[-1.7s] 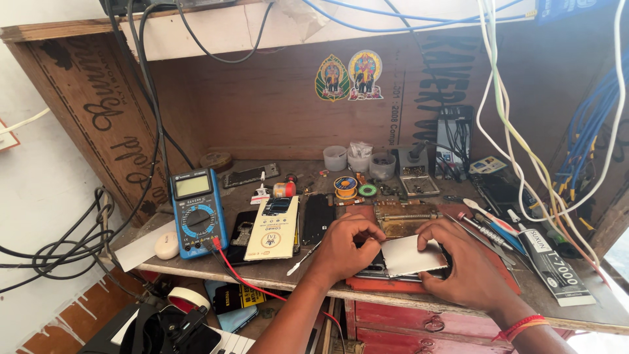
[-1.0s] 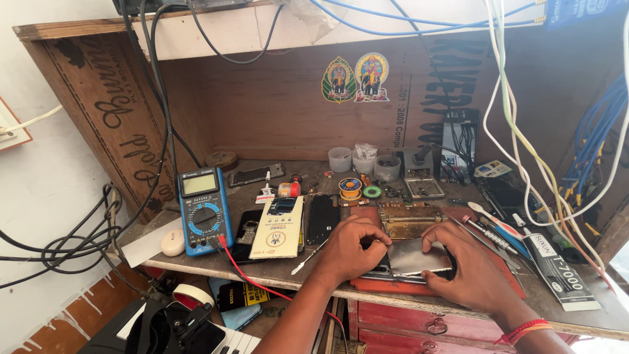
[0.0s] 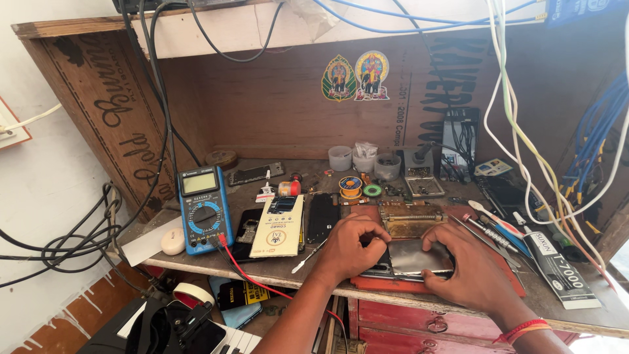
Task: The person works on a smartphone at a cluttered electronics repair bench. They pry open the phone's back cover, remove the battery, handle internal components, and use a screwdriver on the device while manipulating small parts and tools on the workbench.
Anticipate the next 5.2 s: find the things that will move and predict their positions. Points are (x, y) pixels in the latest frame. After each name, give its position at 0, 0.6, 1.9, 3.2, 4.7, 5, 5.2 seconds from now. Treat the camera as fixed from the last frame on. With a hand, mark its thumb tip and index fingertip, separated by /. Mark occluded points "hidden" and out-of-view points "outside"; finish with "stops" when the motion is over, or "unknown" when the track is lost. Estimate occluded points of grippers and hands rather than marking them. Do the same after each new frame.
silver phone battery: (420, 257) (419, 257) (418, 258) (413, 260) (406, 261) stops
left hand: (379, 242)/(385, 241) (380, 241)/(385, 242) (374, 271)/(370, 261) (374, 270)/(370, 261) (381, 273)/(385, 243) (380, 274)/(387, 248) (381, 274)/(388, 252)
right hand: (423, 273)/(428, 246) (426, 275)/(429, 247) (424, 274)/(431, 249) (424, 267)/(429, 248) (417, 264)/(416, 250) (418, 265)/(414, 254) (420, 267)/(415, 258)

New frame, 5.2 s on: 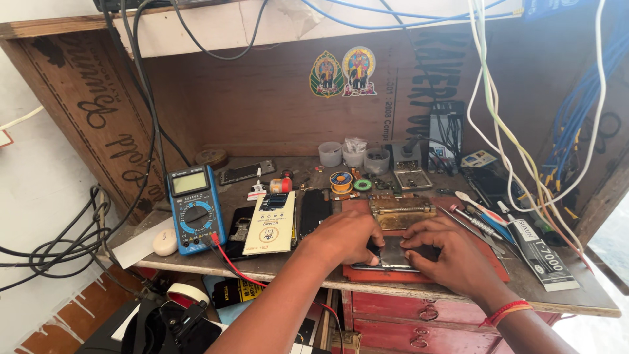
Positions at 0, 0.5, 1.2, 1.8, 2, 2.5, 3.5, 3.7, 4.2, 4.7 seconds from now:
silver phone battery: (395, 254) (396, 252) (401, 253) (408, 250) (408, 249) (412, 254) stops
left hand: (373, 266)/(379, 244) (380, 262)/(377, 245) (378, 259)/(380, 245) (372, 261)/(403, 257) (370, 258)/(403, 260) (370, 263)/(397, 261) (388, 288)/(408, 264) (390, 294)/(413, 267) (392, 297)/(415, 271) (390, 302)/(415, 268)
right hand: (410, 258)/(406, 250) (408, 257)/(406, 250) (420, 244)/(413, 231) (423, 257)/(406, 230) (428, 260)/(424, 229) (429, 263)/(423, 243) (453, 247)/(428, 240) (454, 247)/(428, 240) (462, 233)/(443, 218) (454, 211)/(427, 203)

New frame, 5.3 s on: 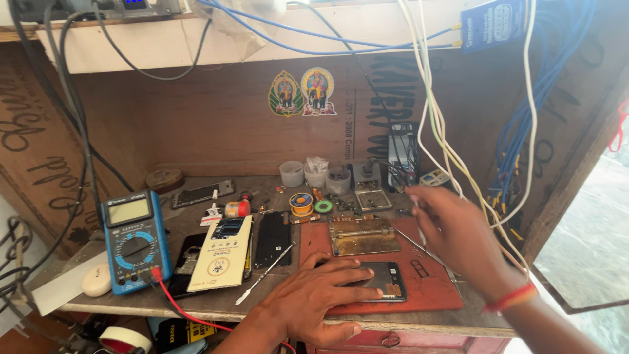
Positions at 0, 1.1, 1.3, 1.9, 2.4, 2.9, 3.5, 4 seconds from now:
silver screwdriver with pink cap: (419, 218) (444, 229) (445, 228) (439, 232) (426, 236) (423, 237) (402, 236) (410, 237)
right hand: (417, 212)/(412, 191) (439, 239)/(460, 201) (439, 239)/(462, 199) (429, 248)/(458, 202) (421, 251)/(442, 205) (418, 252)/(437, 205) (406, 253)/(402, 204) (402, 250)/(412, 205)

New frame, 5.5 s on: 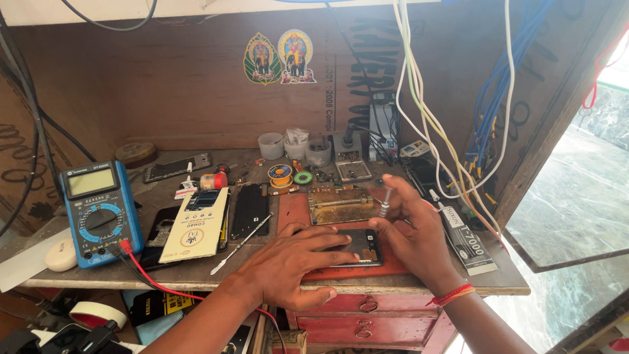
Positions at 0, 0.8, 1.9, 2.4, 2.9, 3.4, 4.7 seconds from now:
silver screwdriver with pink cap: (385, 205) (384, 204) (427, 189) (423, 191) (422, 191) (416, 189) (395, 198)
right hand: (372, 222)/(385, 175) (376, 225)/(386, 176) (420, 194)/(450, 162) (417, 196)/(443, 162) (418, 196)/(444, 162) (413, 195)/(441, 159) (391, 206)/(414, 164)

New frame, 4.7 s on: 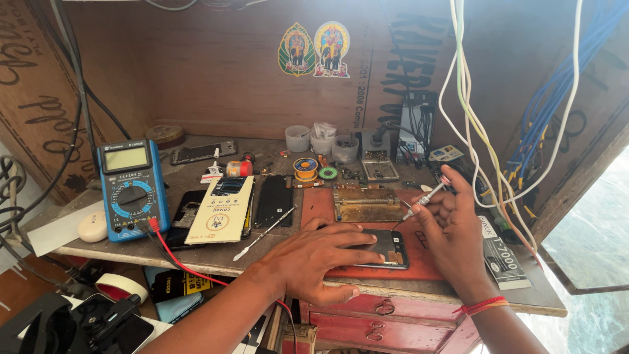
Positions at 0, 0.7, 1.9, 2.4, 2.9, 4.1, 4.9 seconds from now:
silver screwdriver with pink cap: (423, 202) (423, 201) (420, 202) (421, 203) (421, 203) (405, 196) (405, 195)
right hand: (418, 210)/(445, 169) (417, 209)/(445, 168) (415, 212)/(439, 170) (415, 211)/(441, 169) (415, 211)/(439, 169) (395, 208)/(409, 165) (400, 210)/(412, 164)

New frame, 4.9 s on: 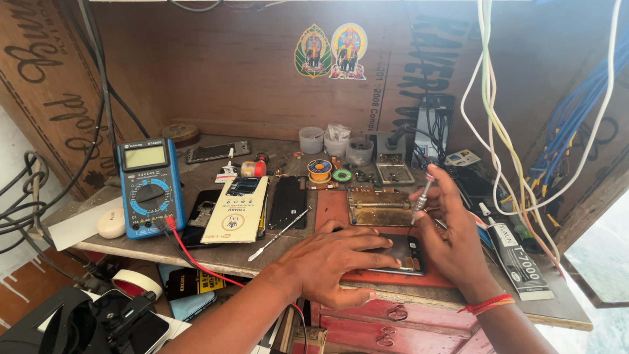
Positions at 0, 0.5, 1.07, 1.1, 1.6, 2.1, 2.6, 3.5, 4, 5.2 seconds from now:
silver screwdriver with pink cap: (422, 200) (423, 200) (423, 200) (423, 200) (421, 201) (420, 201) (422, 202) (423, 202) (420, 203) (477, 196)
right hand: (416, 215)/(429, 168) (414, 216)/(435, 170) (412, 215)/(436, 167) (412, 214)/(434, 166) (414, 217)/(431, 169) (413, 219)/(429, 168) (409, 220)/(433, 169) (411, 217)/(433, 169) (413, 220)/(424, 172) (469, 198)/(503, 171)

